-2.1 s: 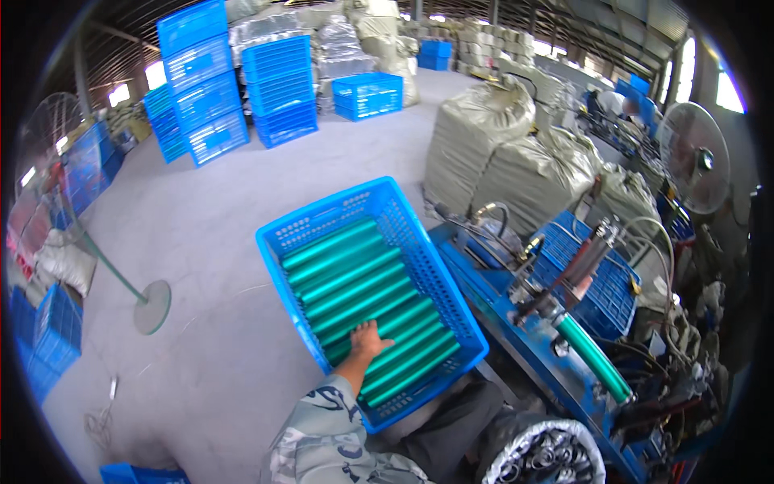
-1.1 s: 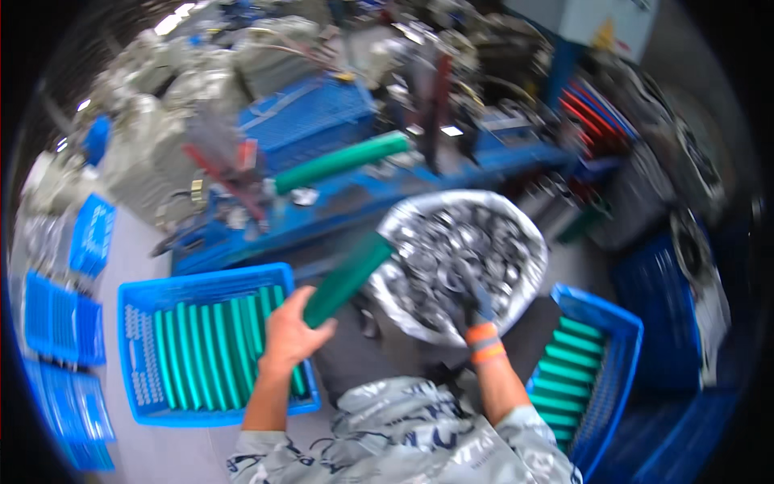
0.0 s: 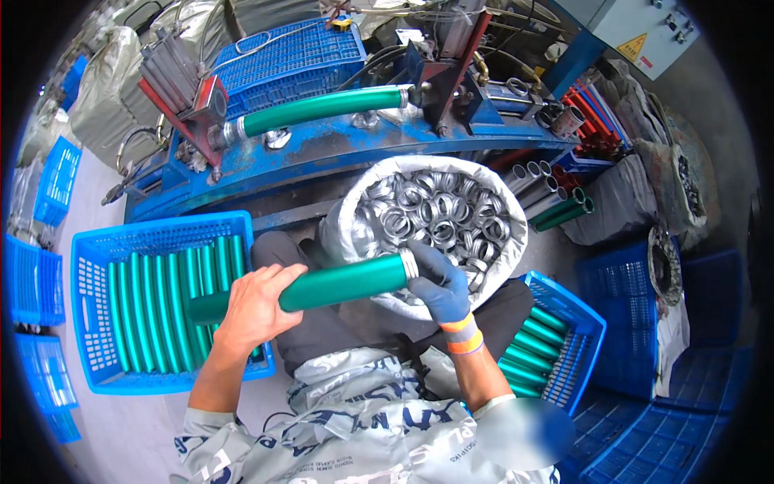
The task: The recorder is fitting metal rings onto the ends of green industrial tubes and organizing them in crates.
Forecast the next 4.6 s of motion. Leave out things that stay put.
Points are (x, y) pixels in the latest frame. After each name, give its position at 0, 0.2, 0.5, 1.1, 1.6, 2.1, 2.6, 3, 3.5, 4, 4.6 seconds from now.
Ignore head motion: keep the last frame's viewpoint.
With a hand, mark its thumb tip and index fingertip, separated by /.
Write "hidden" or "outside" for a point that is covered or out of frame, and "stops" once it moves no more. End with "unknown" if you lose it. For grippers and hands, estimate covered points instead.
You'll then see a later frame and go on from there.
green metal tube: (322, 105) (322, 105) (322, 105) (322, 105) (322, 105) (322, 105) (322, 105) (322, 105) (322, 105) (321, 105) (567, 192)
green metal tube: (308, 289) (308, 285) (200, 258) (290, 267) (286, 268) (286, 256) (280, 283) (282, 290) (252, 233) (236, 203) (318, 100)
silver threaded ring: (409, 266) (394, 248) (120, 177) (164, 281) (159, 276) (157, 222) (202, 206) (205, 217) (153, 241) (158, 249) (220, 121)
silver threaded ring: hidden hidden hidden (407, 252) (404, 257) (421, 283) (401, 264) (383, 247) (358, 223) (314, 151) (416, 85)
left hand: (296, 304)/(301, 271) (297, 306)/(294, 269) (246, 285)/(233, 247) (251, 271)/(267, 255) (261, 269)/(269, 250) (293, 256)/(294, 241) (148, 224)/(199, 171) (158, 237)/(202, 184) (230, 238)/(249, 223) (203, 226)/(221, 215) (312, 99)/(317, 102)
right hand: (410, 287)/(411, 242) (409, 251)/(412, 215) (391, 231)/(395, 216) (404, 274)/(408, 235) (401, 268)/(403, 237) (392, 304)/(413, 241) (380, 347)/(379, 303) (376, 353)/(373, 320) (395, 186)/(382, 166) (364, 114)/(365, 80) (500, 253)/(509, 231)

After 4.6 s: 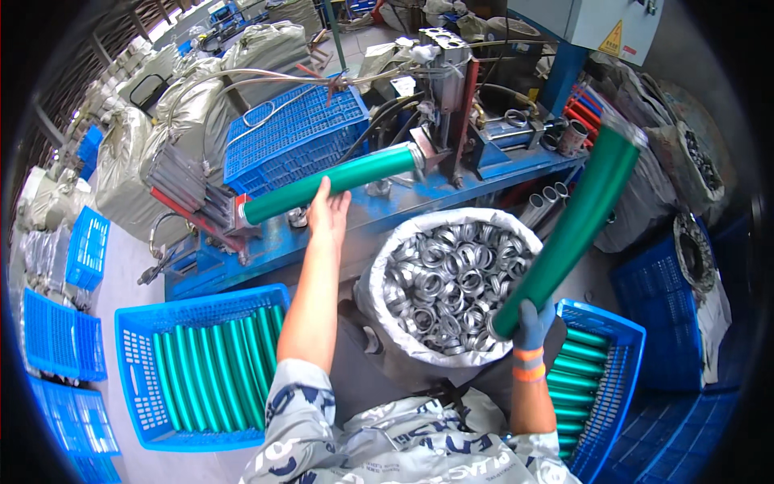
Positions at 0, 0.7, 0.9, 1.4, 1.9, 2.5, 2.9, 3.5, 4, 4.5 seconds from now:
green metal tube: (578, 227) (574, 274) (582, 271) (580, 452) (529, 469) hidden hidden hidden hidden hidden
green metal tube: hidden hidden hidden hidden hidden hidden hidden (244, 374) (261, 341) (364, 341)
silver threaded ring: (243, 214) (256, 212) (251, 216) hidden hidden hidden (264, 212) stops
silver threaded ring: hidden hidden hidden hidden hidden hidden hidden hidden (490, 298) (469, 314)
left hand: (324, 180)/(330, 180) (332, 177)/(331, 184) (327, 179)/(332, 184) (309, 176)/(319, 179) (339, 241)/(337, 237) (286, 353)/(275, 351) (307, 375)/(289, 373) (264, 376)/(245, 382) (281, 354)/(258, 344) (350, 364)/(349, 331)
right hand: (520, 304)/(528, 278) (529, 345)/(534, 320) (544, 339)/(553, 321) (569, 449)/(571, 446) (520, 469)/(521, 480) (591, 412)/(603, 412) (470, 306)/(484, 273) (452, 295)/(456, 277) (483, 309)/(483, 306) (491, 322)/(465, 308)

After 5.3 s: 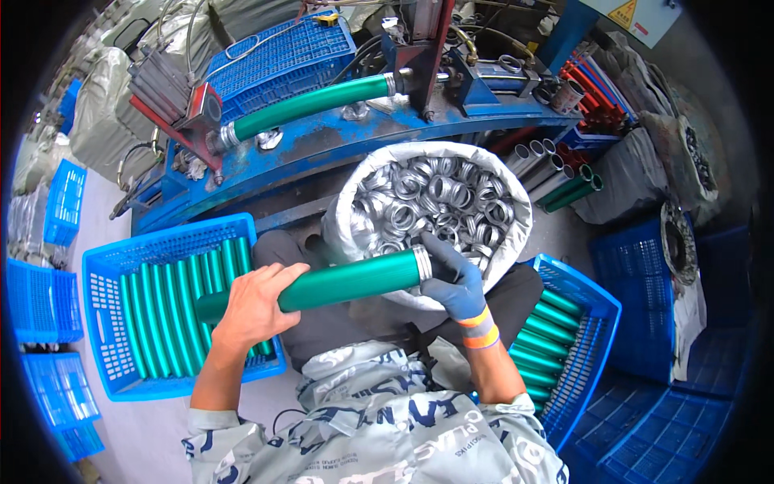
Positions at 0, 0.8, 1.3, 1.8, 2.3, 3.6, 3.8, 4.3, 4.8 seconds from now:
green metal tube: (310, 103) (310, 103) (310, 103) (310, 103) (310, 103) (588, 212) (577, 201) (634, 328) (553, 353)
green metal tube: (317, 287) (231, 265) (299, 273) (294, 272) (265, 244) (304, 99) (307, 100) stops
silver threaded ring: (231, 133) (231, 133) (231, 133) (231, 133) (231, 133) (474, 287) (464, 284) (549, 354) (501, 351)
silver threaded ring: (391, 83) (391, 83) (391, 83) (391, 83) (391, 83) (662, 120) (644, 104) (710, 283) (606, 354)
silver threaded ring: (422, 264) (119, 223) (186, 280) (182, 282) (176, 276) (221, 133) (224, 129) (227, 126) hidden
silver threaded ring: hidden (442, 192) (417, 262) (406, 256) (353, 208) (387, 78) (393, 80) (396, 76) hidden
left hand: (292, 307)/(304, 268) (260, 277)/(254, 249) (270, 273)/(282, 259) (272, 274)/(277, 258) (230, 260)/(254, 242) (302, 95)/(308, 101) (306, 94)/(312, 103) (315, 96)/(322, 104) (311, 123)/(312, 126)
right hand: (422, 289)/(425, 239) (440, 212)/(443, 197) (415, 281)/(424, 228) (407, 272)/(407, 234) (375, 132)/(380, 114) (536, 268)/(536, 225) (527, 262)/(529, 221) (584, 341)/(599, 332) (532, 337)/(528, 342)

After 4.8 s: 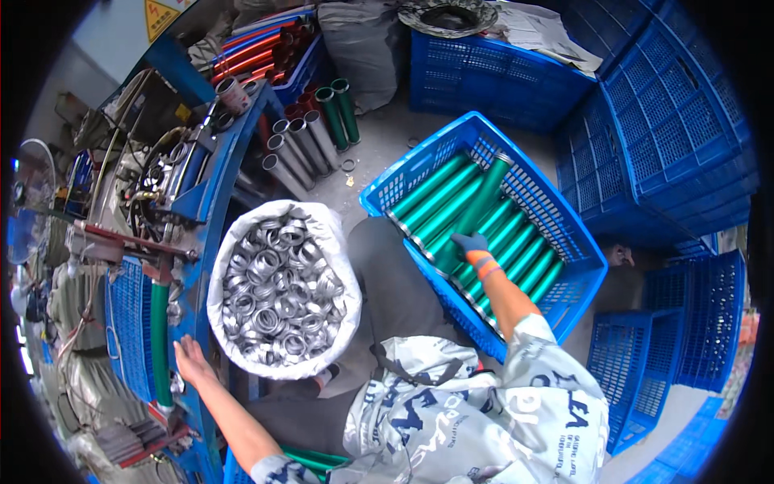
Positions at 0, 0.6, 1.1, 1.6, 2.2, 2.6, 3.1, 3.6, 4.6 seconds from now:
green metal tube: (474, 214) (424, 186) hidden hidden hidden hidden hidden hidden hidden
green metal tube: hidden hidden hidden (300, 481) outside (248, 440) (263, 445) (263, 442) (218, 468)
silver threaded ring: (440, 271) (384, 222) hidden hidden hidden hidden hidden hidden hidden
silver threaded ring: (504, 160) (458, 151) hidden hidden hidden hidden hidden hidden hidden
silver threaded ring: hidden hidden hidden hidden (269, 333) (262, 368) (266, 373) (261, 371) (145, 454)
left hand: (168, 355)/(173, 351) (251, 462)/(253, 461) outside (305, 474)/outside (286, 481)/outside (262, 465)/(232, 454) (273, 471)/(245, 453) (274, 461)/(246, 444) (253, 467)/(233, 460)
right hand: (441, 235)/(447, 237) (411, 193)/(417, 200) (376, 183)/(374, 175) (276, 319)/(258, 308) (271, 325)/(274, 329) (277, 377)/(249, 357) (284, 393)/(249, 352) (277, 383)/(248, 357) (308, 332)/(292, 321)

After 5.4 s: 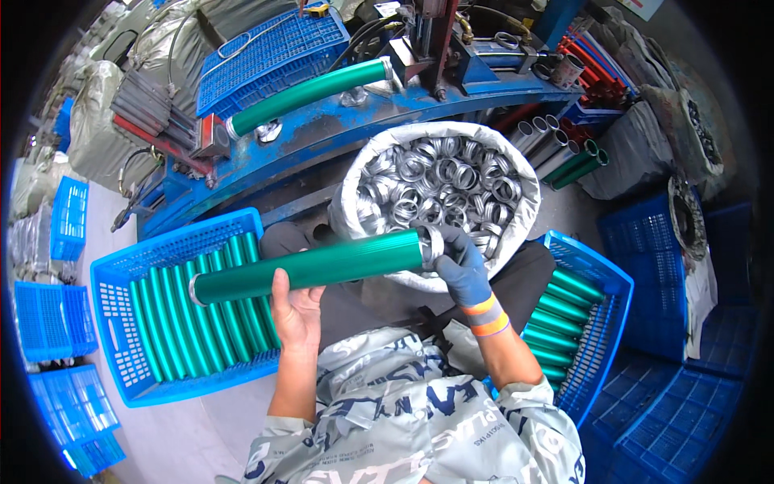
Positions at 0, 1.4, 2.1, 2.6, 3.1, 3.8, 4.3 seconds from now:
green metal tube: (308, 92) (289, 87) (638, 191) (617, 202) (585, 356) (569, 305) hidden
green metal tube: (310, 267) (244, 244) (303, 93) (296, 94) (299, 91) stops
silver threaded ring: (231, 127) (209, 118) (525, 270) (529, 291) (528, 354) (531, 286) hidden
silver threaded ring: (388, 69) (380, 62) (709, 104) (670, 111) (641, 353) hidden hidden
silver threaded ring: (196, 289) (144, 290) (216, 124) (208, 129) (234, 125) (227, 129) (220, 133)
silver threaded ring: (431, 247) (281, 177) (378, 52) (371, 54) (390, 58) (384, 65) (380, 70)
left hand: (278, 272)/(292, 255) (222, 261)/(239, 245) (296, 86)/(306, 92) (291, 88)/(303, 96) (297, 96)/(312, 104) (248, 229)/(250, 230) (249, 327)/(234, 333)
right hand: (435, 262)/(430, 229) (336, 87)/(325, 57) (596, 255)/(594, 209) (595, 266)/(589, 236) (564, 350)/(561, 355) (559, 295)/(559, 308) (541, 227)/(544, 216)

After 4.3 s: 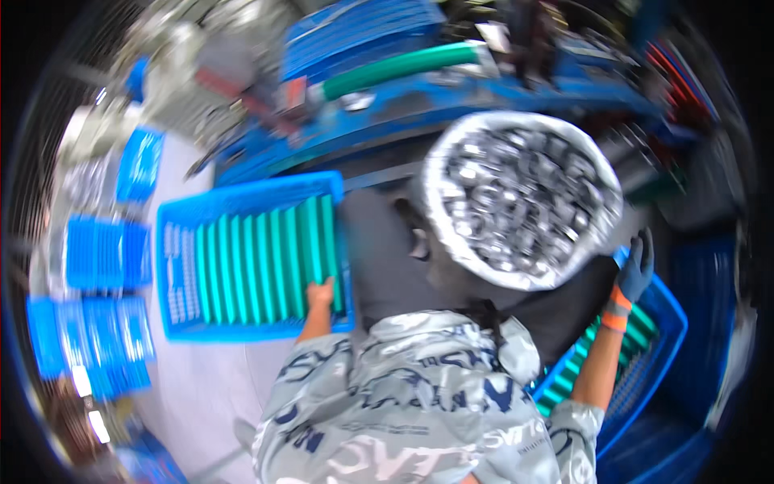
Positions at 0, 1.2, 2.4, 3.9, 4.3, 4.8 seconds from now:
green metal tube: (399, 67) (399, 67) (399, 67) (399, 67) (399, 67) (420, 65)
green metal tube: hidden (341, 209) (385, 257) (389, 230) (372, 214) (347, 181)
silver threaded ring: (318, 93) (318, 93) (318, 93) (318, 93) (318, 93) (335, 84)
silver threaded ring: (481, 52) (481, 52) (481, 52) (481, 52) (481, 52) (500, 42)
silver threaded ring: hidden (526, 224) (499, 249) (274, 229) (271, 224) (263, 216)
silver threaded ring: hidden hidden hidden (507, 235) (475, 205) (431, 146)
left hand: (329, 279)/(313, 282) (353, 213)/(335, 179) (391, 274)/(415, 233) (352, 228)/(365, 217) (332, 218)/(355, 207) (300, 200)/(322, 187)
right hand: (634, 246)/(639, 235) (544, 229)/(533, 216) (495, 277)/(506, 223) (504, 259)/(514, 212) (496, 209)/(494, 171) (440, 63)/(431, 34)

